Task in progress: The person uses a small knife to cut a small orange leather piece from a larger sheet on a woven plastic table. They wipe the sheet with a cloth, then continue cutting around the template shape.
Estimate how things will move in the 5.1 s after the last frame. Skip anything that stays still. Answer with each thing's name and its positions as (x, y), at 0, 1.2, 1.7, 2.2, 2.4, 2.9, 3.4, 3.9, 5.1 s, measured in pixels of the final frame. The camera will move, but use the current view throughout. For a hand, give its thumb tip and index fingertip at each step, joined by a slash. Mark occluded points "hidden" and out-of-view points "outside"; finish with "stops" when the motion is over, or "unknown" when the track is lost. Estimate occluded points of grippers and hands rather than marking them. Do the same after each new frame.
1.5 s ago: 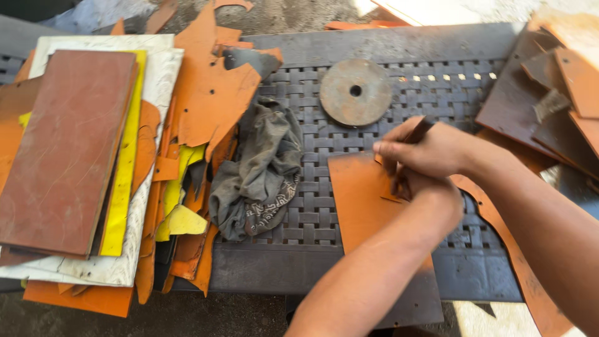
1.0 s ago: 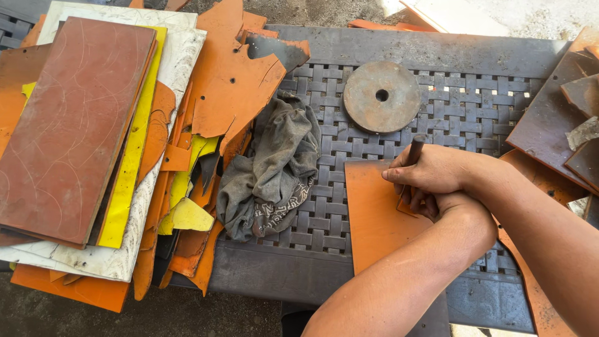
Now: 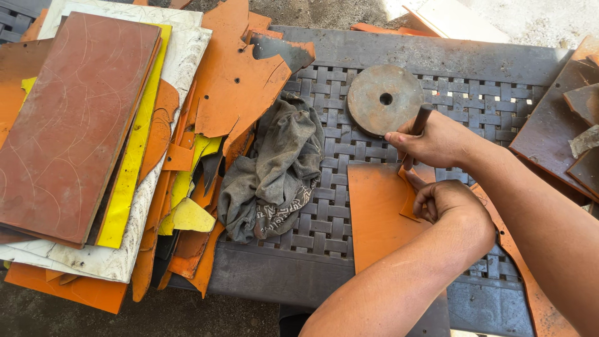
wooden-handled pointed knife: (416, 133) (463, 268) (477, 269) (455, 257) (453, 246) (456, 247) (451, 272) (424, 274) (421, 270)
small curved orange template: (409, 198) (379, 207) (372, 202) (378, 197) (376, 195) (386, 243) (387, 241) stops
rectangular orange sheet with dark end: (393, 242) (405, 246) (406, 250) (409, 246) (409, 239) stops
left hand: (433, 225)/(426, 215) (386, 238)/(364, 204) (382, 235)/(353, 208) (383, 227)/(360, 205) (378, 217)/(361, 196) (372, 252)/(385, 232) (382, 265)/(382, 227) (374, 258)/(388, 230) (372, 258)/(380, 234)
right hand: (387, 135)/(402, 156) (441, 251)/(454, 241) (458, 244)/(461, 236) (440, 241)/(448, 232) (440, 231)/(446, 223) (440, 230)/(446, 224) (422, 254)/(432, 239) (387, 284)/(411, 257) (383, 282)/(415, 259)

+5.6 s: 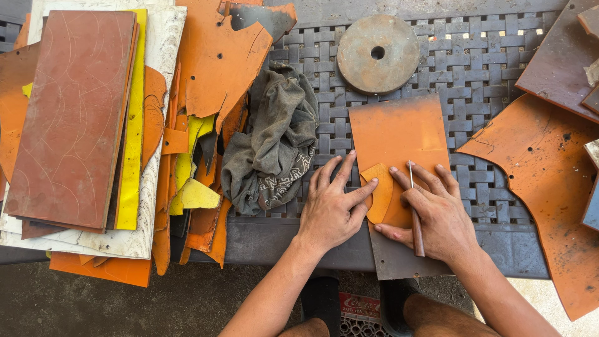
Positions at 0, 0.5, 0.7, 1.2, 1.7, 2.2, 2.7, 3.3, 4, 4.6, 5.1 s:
wooden-handled pointed knife: (416, 216) (415, 216) (415, 215) (411, 211) (424, 206) (432, 131) (420, 147) (412, 249) (483, 200) (424, 145) (448, 279)
small curved orange template: (380, 191) (380, 190) (380, 190) (379, 181) (381, 182) (378, 176) (377, 174) (376, 172) (377, 178) stops
left hand: (362, 202)/(376, 187) (360, 202)/(377, 187) (365, 202)/(375, 185) (367, 205)/(374, 181) (372, 200)/(368, 192) (369, 207)/(367, 199) (370, 204)/(367, 202) (371, 200)/(365, 200) (367, 199)/(365, 197) (366, 199)/(363, 189) (369, 197)/(365, 199)
right hand: (378, 231)/(409, 207) (378, 230)/(408, 205) (378, 229)/(407, 203) (378, 226)/(404, 198) (399, 204)/(410, 186) (409, 118)/(401, 145) (402, 135)/(394, 152) (398, 226)/(394, 237) (451, 185)/(437, 194) (404, 134)/(399, 153) (424, 245)/(410, 252)

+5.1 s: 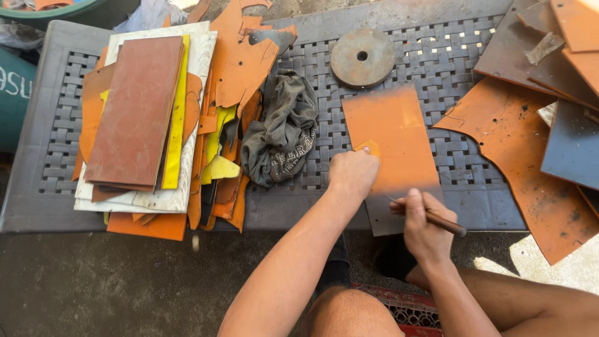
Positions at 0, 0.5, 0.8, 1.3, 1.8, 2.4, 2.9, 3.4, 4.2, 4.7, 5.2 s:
wooden-handled pointed knife: (429, 216) (377, 227) (368, 221) (474, 181) (370, 134) (359, 133) (366, 106) (372, 105) (430, 178) (437, 182) (416, 183)
small curved orange template: (372, 152) (367, 149) (365, 148) (361, 146) (367, 172) (363, 173) (369, 169) (367, 165) (366, 181) (383, 170) (389, 158)
left hand: (365, 167)/(363, 171) (380, 158)/(380, 160) (378, 161)/(379, 161) (377, 171)/(380, 165) (381, 180)/(386, 186) (376, 180)/(381, 184) (375, 174)/(375, 166) (371, 173)/(371, 164) (358, 199)/(353, 174) (359, 173)/(369, 163) (388, 172)/(379, 144)
right hand: (406, 189)/(398, 200) (363, 209)/(366, 196) (355, 204)/(360, 193) (446, 154)/(438, 155) (350, 143)/(365, 155) (344, 147)/(360, 152) (345, 113)/(354, 126) (354, 110)/(365, 123) (418, 170)/(424, 164) (423, 168)/(427, 163) (392, 187)/(399, 164)

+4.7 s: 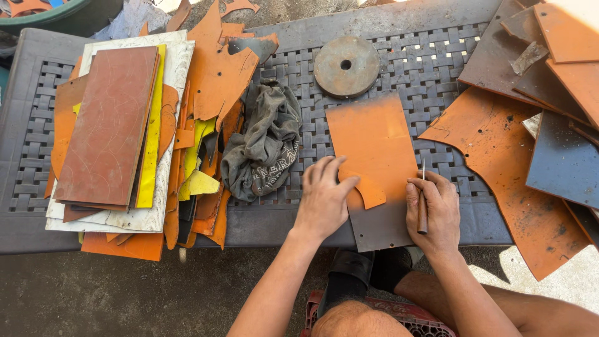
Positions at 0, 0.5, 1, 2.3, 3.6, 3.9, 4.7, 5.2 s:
wooden-handled pointed knife: (423, 201) (401, 202) (401, 199) (401, 196) (401, 197) (401, 197) (400, 195) (420, 142)
small curved orange template: (367, 189) (373, 176) (375, 171) (376, 170) (375, 173) (374, 172) (380, 178) (375, 158)
left hand: (342, 192)/(352, 181) (372, 190)/(363, 161) (373, 185)/(372, 165) (374, 187)/(371, 166) (355, 182)/(373, 163) (355, 182)/(372, 163) (372, 186)/(372, 163) (370, 188)/(370, 182)
right hand: (408, 187)/(412, 181) (377, 206)/(383, 182) (378, 201)/(385, 178) (375, 200)/(382, 178) (378, 201)/(382, 178) (377, 200)/(383, 178) (378, 202)/(384, 177) (402, 132)/(392, 143)

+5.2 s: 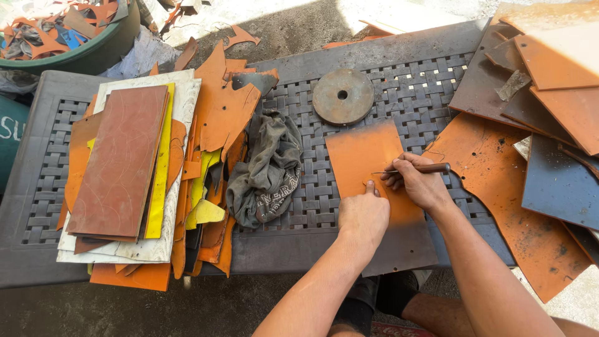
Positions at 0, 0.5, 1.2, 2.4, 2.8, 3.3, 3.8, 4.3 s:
wooden-handled pointed knife: (416, 169) (415, 184) (423, 259) (391, 167) (362, 176) (348, 186) (359, 146) (380, 138)
small curved orange template: (373, 185) (375, 189) hidden (370, 205) (363, 208) (367, 208) (367, 201) (367, 202)
left hand: (370, 215)/(370, 209) (371, 211)/(369, 206) (370, 208)/(370, 208) (398, 219)/(390, 209) (390, 221)/(389, 221) (382, 209)/(384, 220) (375, 213)/(374, 199) (376, 216)/(369, 208)
right hand: (398, 160)/(390, 170) (396, 176)/(393, 186) (406, 237)/(395, 241) (365, 169)/(371, 176) (345, 187)/(356, 200) (330, 186)/(347, 183) (340, 152)/(355, 167) (361, 142)/(374, 156)

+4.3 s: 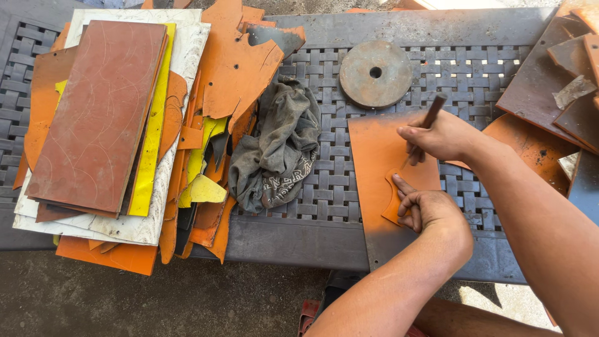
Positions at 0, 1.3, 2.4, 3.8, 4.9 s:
wooden-handled pointed knife: (423, 128) (457, 253) (444, 230) (444, 229) (475, 143)
small curved orange template: (395, 199) (383, 226) (416, 191) stops
left hand: (404, 218)/(396, 206) (380, 245)/(373, 211) (409, 213)/(407, 189) (380, 197)/(406, 188) (410, 201)/(412, 179)
right hand: (400, 131)/(412, 149) (436, 237)/(443, 222) (414, 229)/(425, 200) (411, 229)/(422, 199) (457, 124)/(437, 155)

